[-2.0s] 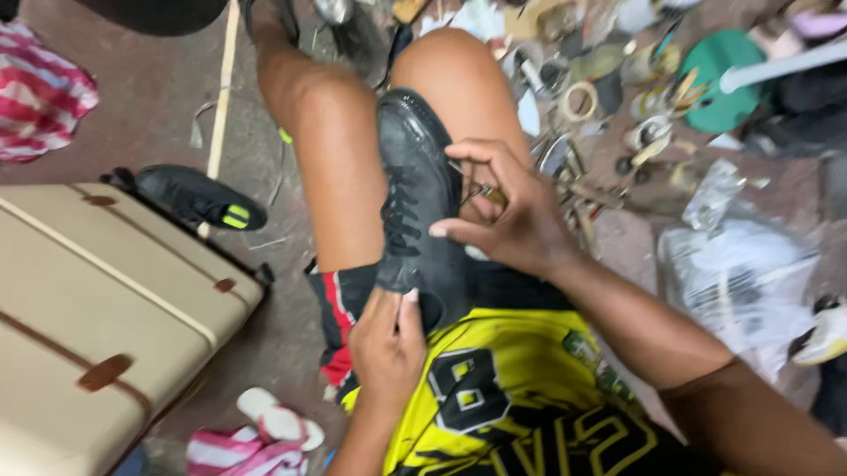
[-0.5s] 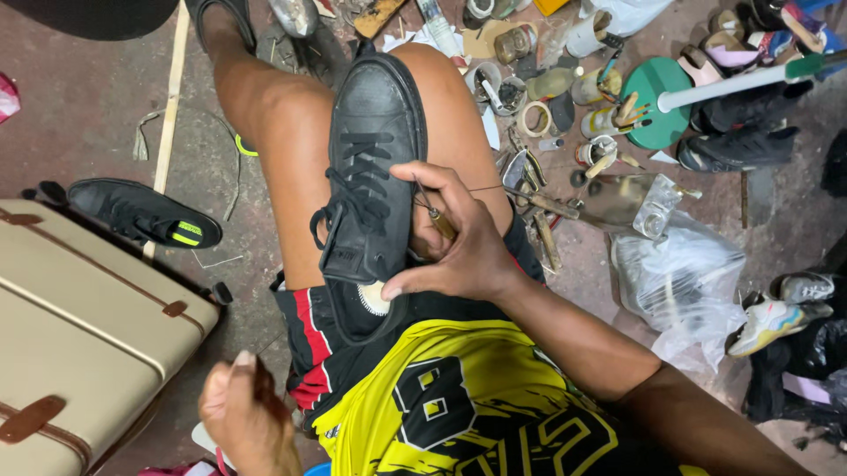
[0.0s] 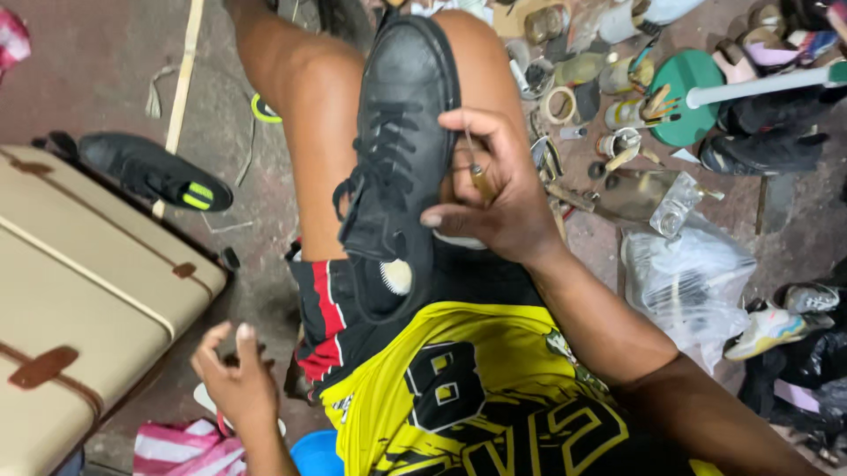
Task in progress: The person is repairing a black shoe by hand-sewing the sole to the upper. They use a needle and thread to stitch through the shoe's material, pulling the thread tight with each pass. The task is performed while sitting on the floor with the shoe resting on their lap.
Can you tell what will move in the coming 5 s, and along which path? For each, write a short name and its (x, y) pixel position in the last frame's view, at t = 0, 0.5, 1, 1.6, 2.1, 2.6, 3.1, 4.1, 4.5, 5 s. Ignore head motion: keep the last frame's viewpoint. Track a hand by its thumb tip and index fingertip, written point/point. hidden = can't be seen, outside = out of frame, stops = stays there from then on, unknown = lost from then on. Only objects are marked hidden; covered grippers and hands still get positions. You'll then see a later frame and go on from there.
black lace-up sneaker: (398, 169) (416, 136) (383, 153) (385, 143) (378, 138) (391, 168) (400, 160) (408, 157) (368, 212) (357, 235)
wooden-handled stitching awl: (479, 176) (484, 176) (500, 165) (519, 145) (414, 148) (431, 135) (442, 142) (452, 104) (509, 97) (630, 130)
black sewing thread: (515, 164) (525, 153) (447, 174) (448, 177) (472, 152) (495, 129) (498, 130) (450, 148) (427, 157) (481, 187)
left hand: (243, 340)/(240, 344) (402, 225)/(406, 213) (374, 218)/(386, 217) (382, 226)/(375, 207) (385, 230)/(390, 226) (403, 245)/(396, 242) (406, 246)/(407, 233) (451, 243)/(420, 229) (384, 263)/(370, 215) (347, 287)/(354, 247)
right hand: (425, 230)/(446, 137) (430, 221)/(450, 114) (461, 225)/(480, 100) (477, 156)/(494, 161) (379, 148)/(398, 140) (394, 131)/(416, 132) (407, 136)/(424, 138) (430, 103)/(439, 118) (499, 106)/(494, 124) (606, 145)/(586, 162)

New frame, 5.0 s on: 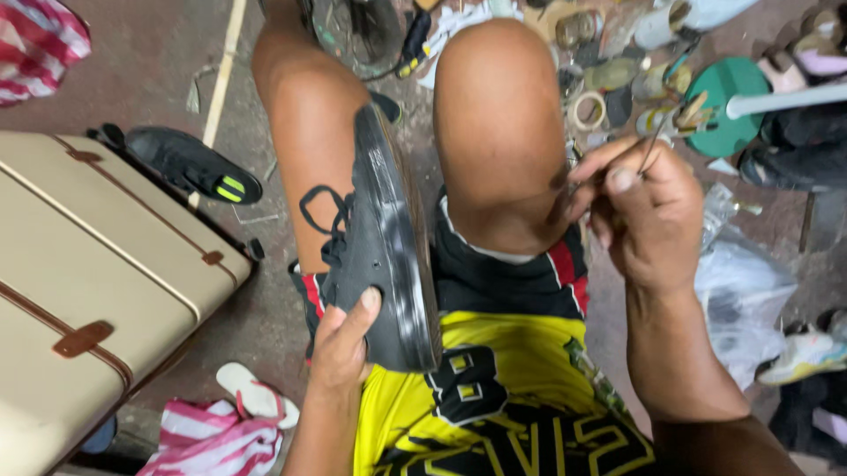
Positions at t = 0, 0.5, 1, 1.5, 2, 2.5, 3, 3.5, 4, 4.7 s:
black lace-up sneaker: (384, 245) (395, 231) (407, 233) (401, 219) (397, 217) (396, 210) (399, 208) (406, 197) (411, 187) (413, 190)
wooden-handled stitching awl: (648, 152) (629, 136) (474, 220) (453, 214) (450, 204) (443, 191) (446, 189) (445, 176) (443, 173) (452, 189)
black sewing thread: (503, 201) (479, 192) (511, 175) (511, 175) (511, 175) (511, 175) (511, 175) (511, 175) hidden hidden
left hand: (373, 294)/(381, 256) (376, 281)/(386, 249) (398, 273)/(405, 250) (405, 271)/(405, 242) (401, 270)/(402, 248) (395, 262)/(402, 238) (413, 260)/(412, 237) (432, 255)/(434, 231) (437, 245)/(436, 229) (439, 241)/(438, 230)
right hand: (624, 167)/(605, 181) (627, 144)/(601, 151) (473, 222)/(453, 192) (469, 225)/(444, 191) (471, 221)/(446, 185) (472, 217)/(452, 176) (477, 219)/(456, 181) (473, 206)/(454, 175) (483, 210)/(461, 185) (479, 204)/(464, 187)

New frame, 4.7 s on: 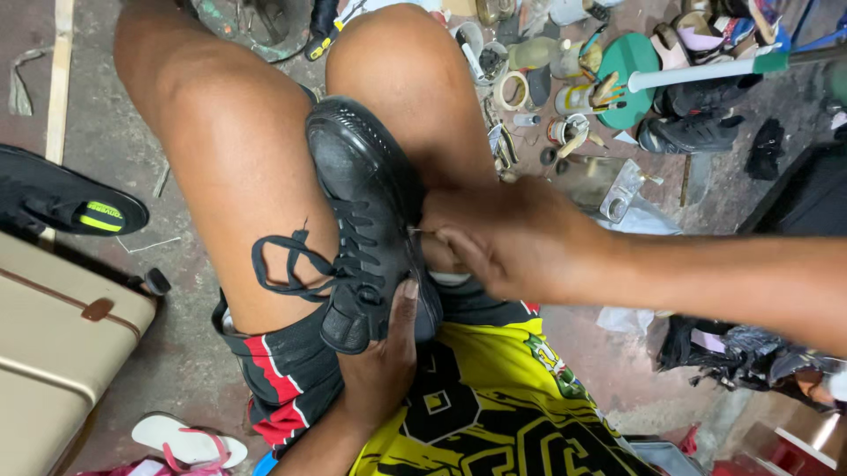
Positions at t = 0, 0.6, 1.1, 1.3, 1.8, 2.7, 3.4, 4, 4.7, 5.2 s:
black lace-up sneaker: (371, 225) (371, 220) (368, 220) (367, 219) (371, 226) (406, 241) (368, 236) (351, 236) (358, 227) (358, 230)
wooden-handled stitching awl: (426, 231) (425, 233) (418, 230) hidden hidden (482, 233) (467, 242) (454, 239) (436, 230) (438, 232)
left hand: (408, 287)/(405, 272) (413, 288)/(404, 270) (409, 286)/(402, 269) (409, 288)/(402, 272) (413, 295)/(411, 277) (349, 380)/(336, 375) (383, 360)/(396, 356) (386, 316)/(387, 296) (375, 280)/(364, 246) (364, 280)/(359, 248)
right hand: (459, 250)/(440, 230) (446, 241)/(433, 233) (429, 237)/(436, 226) (439, 251)/(441, 242) (442, 260)/(435, 245) (501, 241)/(493, 224) (489, 251)/(473, 236) (488, 244)/(471, 231) (485, 243)/(477, 230) (496, 238)/(482, 225)

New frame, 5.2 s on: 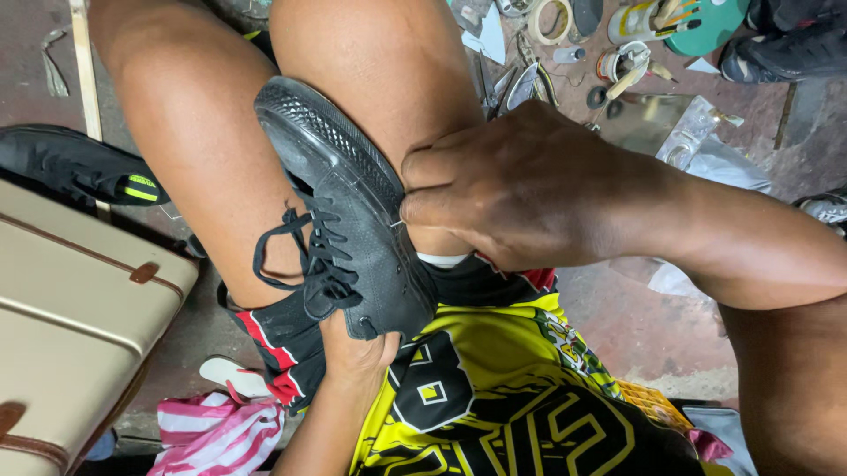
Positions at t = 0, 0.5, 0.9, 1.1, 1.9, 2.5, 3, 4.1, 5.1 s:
black lace-up sneaker: (351, 212) (346, 207) (344, 210) (348, 211) (365, 224) (358, 210) (358, 217) (392, 215) (377, 208)
wooden-handled stitching awl: (400, 222) (398, 220) (401, 226) (403, 229) (428, 228) (445, 220) (520, 207) (527, 222) (583, 59)
black sewing thread: hidden hidden hidden hidden (431, 216) (439, 206) (447, 211) (410, 235) (440, 200)
left hand: (357, 263)/(354, 230) (369, 266)/(361, 238) (374, 275)/(362, 249) (375, 274)/(367, 247) (314, 307)/(279, 314) (392, 222)/(336, 250) (370, 234)/(321, 246) (370, 259)/(365, 250) (461, 273)/(341, 176)
right hand: (468, 227)/(447, 215) (463, 253)/(434, 232) (440, 251)/(430, 233) (433, 239)/(445, 225) (487, 251)/(457, 217) (491, 249)/(484, 225) (539, 221)/(560, 201) (497, 232)/(496, 202) (588, 69)/(602, 74)

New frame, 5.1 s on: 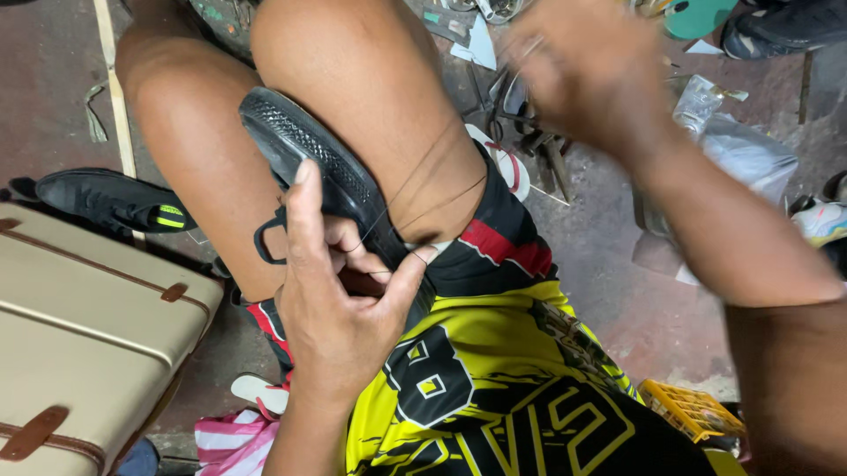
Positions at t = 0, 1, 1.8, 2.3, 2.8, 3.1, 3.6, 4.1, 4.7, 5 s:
black lace-up sneaker: (337, 198) (327, 216) (326, 230) (334, 232) (342, 218) (335, 229) (322, 221) (332, 216) (330, 203) (337, 205)
wooden-handled stitching awl: (527, 53) (425, 213) (400, 195) (399, 216) (396, 205) (392, 219) (395, 220) (442, 192) (339, 237) (336, 220)
black sewing thread: (404, 192) (391, 200) (312, 331) (307, 375) (382, 269) (459, 160) (456, 160) (391, 216) (424, 133) (428, 128)
left hand: (426, 255)/(297, 171) (295, 311)/(266, 299) (305, 343)/(304, 353) (270, 399)/(281, 431) (363, 321)/(354, 311) (355, 301)/(369, 302) (346, 294)/(348, 274) (359, 308)/(348, 278) (375, 288)/(386, 293) (381, 283)/(392, 297)
right hand: (533, 61)/(546, 64) (415, 233)/(384, 183) (361, 252)/(360, 161) (359, 252)/(357, 171) (357, 251)/(353, 165) (368, 273)/(349, 159) (375, 261)/(366, 192) (405, 220)/(422, 215) (302, 246)/(329, 234) (300, 214)/(333, 215)

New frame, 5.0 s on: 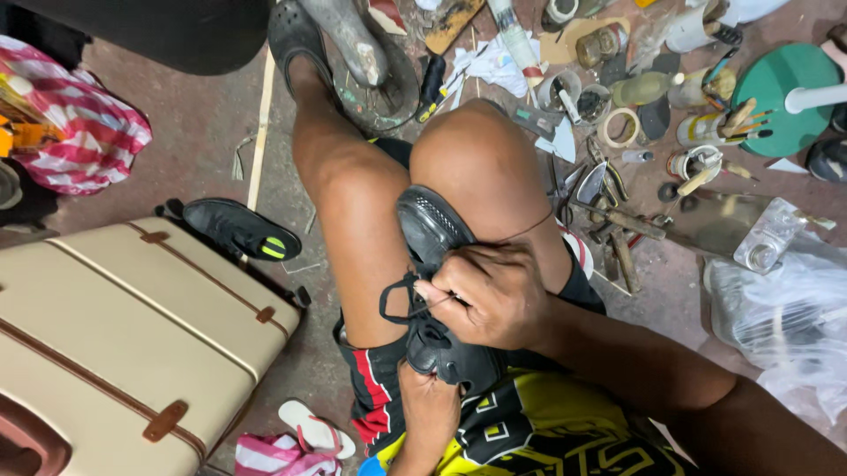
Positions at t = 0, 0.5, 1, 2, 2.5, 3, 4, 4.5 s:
black lace-up sneaker: (430, 271) (435, 288) (433, 291) (418, 312) (422, 309) (420, 302) (422, 289) (421, 279)
wooden-handled stitching awl: (450, 295) (462, 284) (488, 246) (603, 200) (487, 323) (462, 308) (451, 284) (454, 281)
black sewing thread: (529, 227) (534, 227) (564, 231) (498, 264) (504, 255) stops
left hand: (457, 346)/(464, 359) (455, 349)/(465, 361) (471, 345)/(461, 309) (407, 358)/(414, 322) (415, 350)/(424, 316) (420, 346)/(425, 315) (448, 339)/(436, 306) (453, 335)/(450, 311)
right hand: (421, 285)/(450, 291) (428, 279)/(452, 286) (463, 253)/(469, 262) (602, 216)/(582, 224) (485, 325)/(463, 304) (487, 320)/(460, 295) (481, 315)/(461, 286) (491, 303)/(474, 285)

